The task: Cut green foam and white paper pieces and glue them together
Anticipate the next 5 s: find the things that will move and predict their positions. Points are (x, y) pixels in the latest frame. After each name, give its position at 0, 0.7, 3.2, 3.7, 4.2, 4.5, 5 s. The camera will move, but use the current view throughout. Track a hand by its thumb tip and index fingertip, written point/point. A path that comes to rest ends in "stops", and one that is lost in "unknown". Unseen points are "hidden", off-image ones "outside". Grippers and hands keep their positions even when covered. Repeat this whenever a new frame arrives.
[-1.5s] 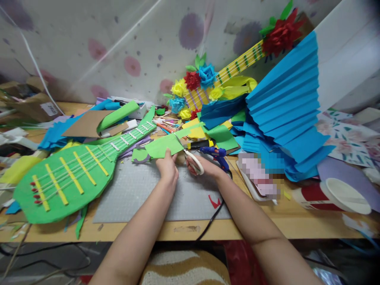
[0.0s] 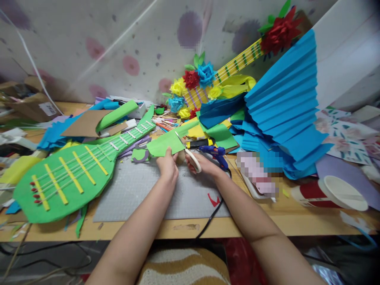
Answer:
white-handled scissors: (189, 154) (195, 158) stops
left hand: (170, 147)/(165, 143) (168, 142)/(163, 135) (172, 141)/(160, 134) (172, 142)/(162, 134) (173, 142)/(162, 134) (176, 144)/(167, 137) (175, 143)/(165, 134)
right hand: (185, 157)/(187, 161) (192, 159)/(196, 168) (189, 166)/(193, 165) (190, 166)/(195, 165) stops

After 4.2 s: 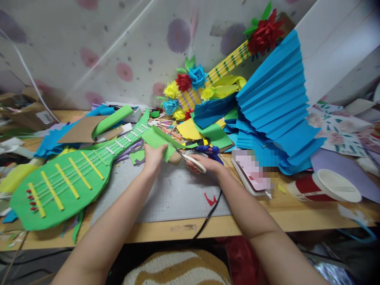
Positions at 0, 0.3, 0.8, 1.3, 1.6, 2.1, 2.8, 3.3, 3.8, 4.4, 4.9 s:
green foam rectangle: (159, 142) (161, 145) (161, 145) (161, 145) (161, 145) (166, 146) (165, 145) (149, 135) (152, 148) (152, 152) (152, 152)
left hand: (167, 144)/(157, 136) (171, 146)/(161, 139) (170, 145)/(160, 137) (171, 144)/(165, 137) (171, 145)/(166, 139) (175, 147)/(171, 143) (176, 146)/(171, 141) (155, 136)/(153, 130) (158, 147)/(158, 144) (160, 152)/(157, 149) (160, 151)/(153, 145)
right hand: (185, 164)/(188, 164) (184, 163)/(189, 165) (184, 163)/(188, 165) (184, 164)/(190, 164) (184, 165)/(189, 165) (184, 163)/(190, 164) (183, 161)/(191, 163) (183, 151)/(186, 161) (182, 161)/(189, 167) (183, 171)/(187, 169) (183, 171)/(189, 169)

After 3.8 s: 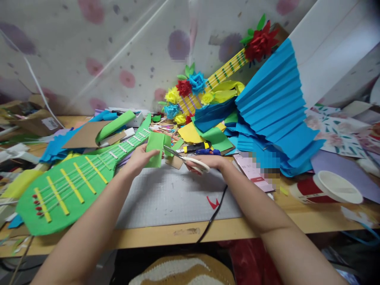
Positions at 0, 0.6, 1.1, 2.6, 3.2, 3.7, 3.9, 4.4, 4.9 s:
white-handled scissors: (188, 159) (185, 164) (188, 164) (190, 165) (189, 164) (187, 165) (187, 165) (185, 165) (182, 165)
green foam rectangle: (154, 152) (155, 156) (155, 156) (163, 164) stops
left hand: (161, 151)/(160, 149) (163, 156)/(160, 153) (163, 155)/(155, 149) (174, 161)/(171, 161) (174, 162)/(171, 162) (172, 158)/(171, 162) (170, 160)/(169, 163) stops
right hand: (184, 164)/(191, 170) (185, 174)/(189, 172) (185, 174)/(191, 172) (190, 175)/(193, 172) (187, 172)/(191, 172) (185, 171)/(190, 171) (184, 171)/(189, 172) (181, 170)/(186, 170) (178, 170)/(183, 171)

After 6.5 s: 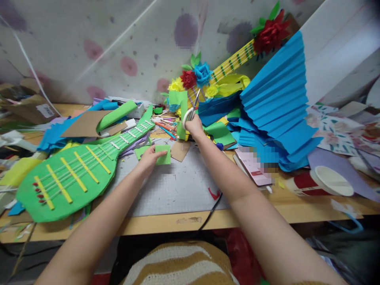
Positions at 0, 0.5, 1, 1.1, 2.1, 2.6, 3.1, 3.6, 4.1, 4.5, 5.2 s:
white-handled scissors: (191, 112) (182, 120) (181, 159) (181, 160) (182, 164) (182, 164) (183, 164) (184, 162) (184, 165) (184, 165) (185, 153)
green foam offcut: (180, 109) (175, 125) stops
left hand: (170, 151)/(166, 149) (171, 152)/(163, 150) (167, 157)/(163, 153) (168, 158)/(164, 154) (169, 159)/(164, 157) (169, 160)/(165, 158) (169, 161)/(164, 160) (170, 161)/(165, 159) (170, 164)/(165, 162) (170, 164)/(165, 162) (165, 152)/(164, 151)
right hand: (185, 123)/(188, 118) (177, 123)/(181, 122) (179, 168)/(186, 161) (180, 168)/(186, 162) (179, 173)/(186, 167) (179, 172)/(186, 166) (181, 169)/(189, 165) (181, 170)/(187, 165) (181, 173)/(187, 165) (181, 171)/(188, 165) (181, 157)/(186, 157)

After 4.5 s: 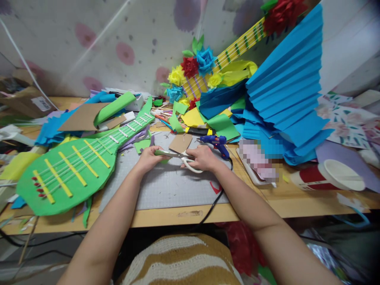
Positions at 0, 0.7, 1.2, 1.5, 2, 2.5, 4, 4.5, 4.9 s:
white-handled scissors: (185, 159) (186, 147) (185, 145) (185, 144) (186, 154) (180, 158) stops
left hand: (171, 158)/(165, 157) (165, 146)/(164, 145) (165, 145)/(162, 140) (161, 146)/(160, 142) (160, 150)/(156, 144) (159, 151)/(156, 139) (160, 150)/(158, 144) stops
right hand: (181, 165)/(189, 159) (182, 151)/(187, 151) (187, 149)/(191, 145) (187, 150)/(191, 144) (183, 159)/(188, 149) (178, 166)/(185, 160) (181, 162)/(188, 157) (181, 162)/(187, 157) (179, 162)/(186, 156)

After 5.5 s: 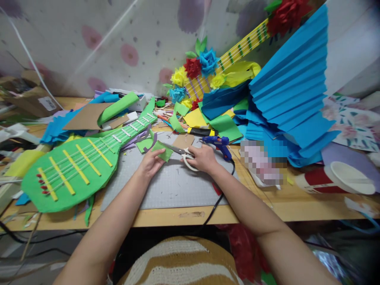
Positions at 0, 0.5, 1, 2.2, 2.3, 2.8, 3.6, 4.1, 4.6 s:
white-handled scissors: (183, 155) (182, 156) (183, 155) (190, 151) stops
blue hot glue gun: (220, 142) (220, 142) (220, 142) (220, 142) (219, 143) (217, 136) (197, 147) (203, 140) (201, 143)
left hand: (165, 150)/(163, 144) (164, 151)/(162, 140) (166, 150)/(165, 143) (170, 148)/(164, 142) (169, 148)/(165, 141) (171, 152)/(169, 142) (169, 152)/(170, 142) (171, 156)/(171, 144) (176, 152)/(170, 155)
right hand: (183, 158)/(191, 155) (180, 160)/(187, 156) (182, 159)/(190, 155) (235, 127)/(241, 120) (219, 142)/(222, 136) (210, 144)/(210, 144) (191, 154)/(193, 153) (196, 145)/(199, 151) (197, 145)/(194, 149)

